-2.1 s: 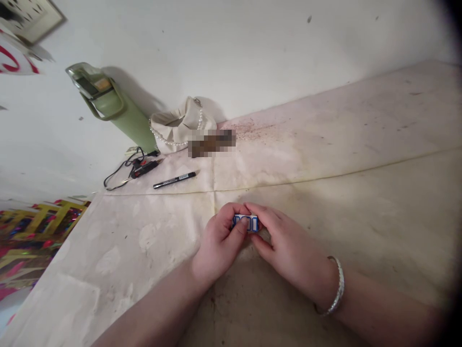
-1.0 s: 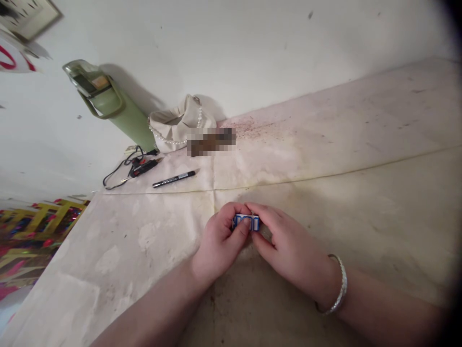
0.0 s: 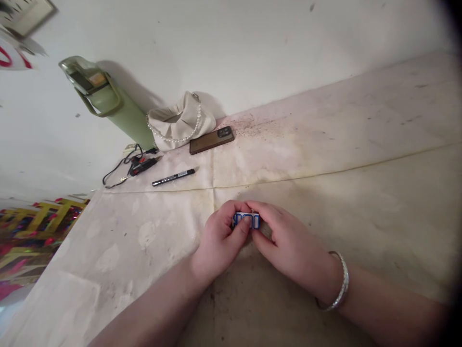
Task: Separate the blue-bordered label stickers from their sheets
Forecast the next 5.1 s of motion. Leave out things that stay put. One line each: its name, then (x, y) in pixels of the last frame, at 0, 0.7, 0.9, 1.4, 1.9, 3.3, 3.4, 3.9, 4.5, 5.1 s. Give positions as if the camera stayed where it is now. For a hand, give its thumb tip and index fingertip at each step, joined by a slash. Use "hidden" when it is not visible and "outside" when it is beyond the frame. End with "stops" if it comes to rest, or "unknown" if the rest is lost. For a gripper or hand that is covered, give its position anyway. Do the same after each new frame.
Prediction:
right hand: (255, 226)/(241, 209) (256, 226)/(242, 210) (257, 227)/(243, 209) (257, 227)/(243, 209) (257, 228)/(243, 209) (255, 218)/(244, 207) (256, 218)/(247, 209) (257, 217)/(252, 217) stops

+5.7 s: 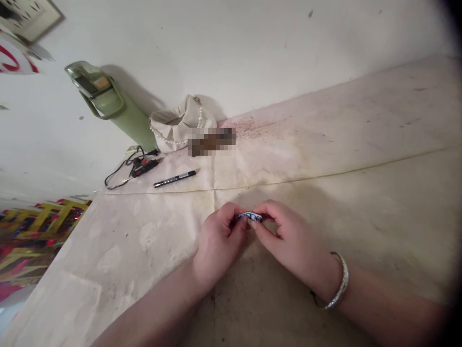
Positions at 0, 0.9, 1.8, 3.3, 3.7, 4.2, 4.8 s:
stack of blue-bordered label sheets: (249, 217) (252, 217) (257, 218) (270, 235) (261, 223) (273, 238) (281, 253)
left hand: (243, 220)/(247, 222) (241, 211)/(248, 219) (233, 208)/(238, 204) (270, 251)/(255, 207) (304, 308)/(291, 234) outside/(313, 262) (308, 327)/(323, 295)
right hand: (256, 220)/(251, 219) (258, 219)/(250, 220) (263, 219)/(255, 210) (280, 197)/(271, 195) stops

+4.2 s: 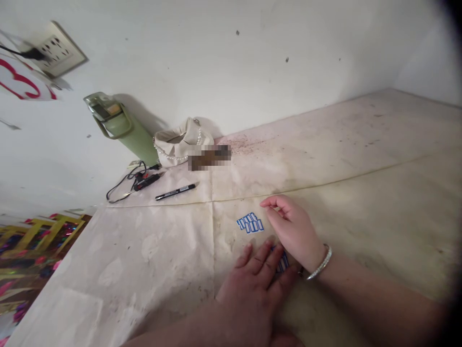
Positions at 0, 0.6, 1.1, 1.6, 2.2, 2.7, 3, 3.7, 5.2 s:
stack of blue-bordered label sheets: (266, 244) (274, 258) (270, 255) (275, 258) (275, 257) (264, 246) (261, 241) (257, 237) (254, 232)
left hand: outside/(300, 264) (298, 325)/(310, 295) (297, 317)/(302, 278) (300, 337)/(290, 274) (299, 329)/(283, 269) outside/(292, 262) (305, 343)/(286, 256) (303, 335)/(288, 254) (302, 315)/(294, 260)
right hand: (269, 208)/(262, 206) (267, 208)/(260, 207) (267, 209)/(259, 208) (267, 209)/(259, 210) (266, 209)/(259, 210) (265, 210)/(258, 210) (265, 211)/(258, 211) (264, 212)/(257, 213) (263, 214)/(256, 214)

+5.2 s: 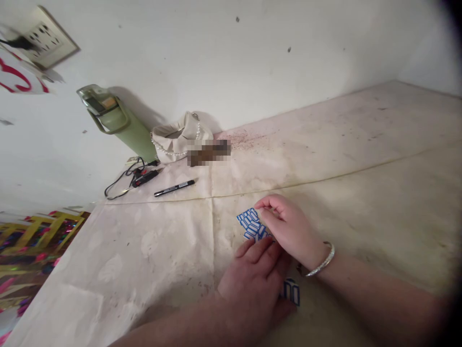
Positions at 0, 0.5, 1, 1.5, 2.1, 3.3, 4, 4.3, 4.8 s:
stack of blue-bordered label sheets: (254, 227) (255, 231) (259, 233) (256, 231) (259, 234) (259, 247) stops
left hand: (302, 310)/(295, 256) (275, 265)/(274, 268) (256, 242)/(263, 230) (286, 299)/(277, 283) (253, 242)/(257, 241) (251, 238)/(255, 216) (259, 248)/(262, 227) (259, 249)/(266, 236) (263, 250)/(268, 236)

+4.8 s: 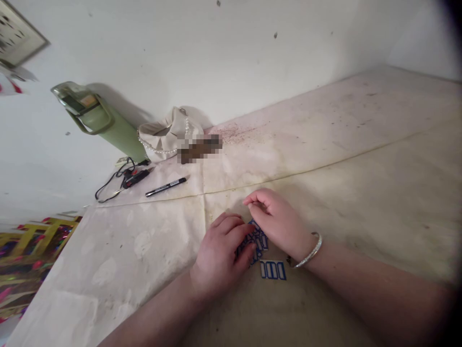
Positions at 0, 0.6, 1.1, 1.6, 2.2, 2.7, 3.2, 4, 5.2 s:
right hand: (255, 205)/(245, 206) (254, 205)/(245, 206) (253, 205)/(244, 208) (253, 207)/(245, 209) (251, 207)/(245, 211) (251, 209)/(243, 213) (249, 211)/(242, 215) stops

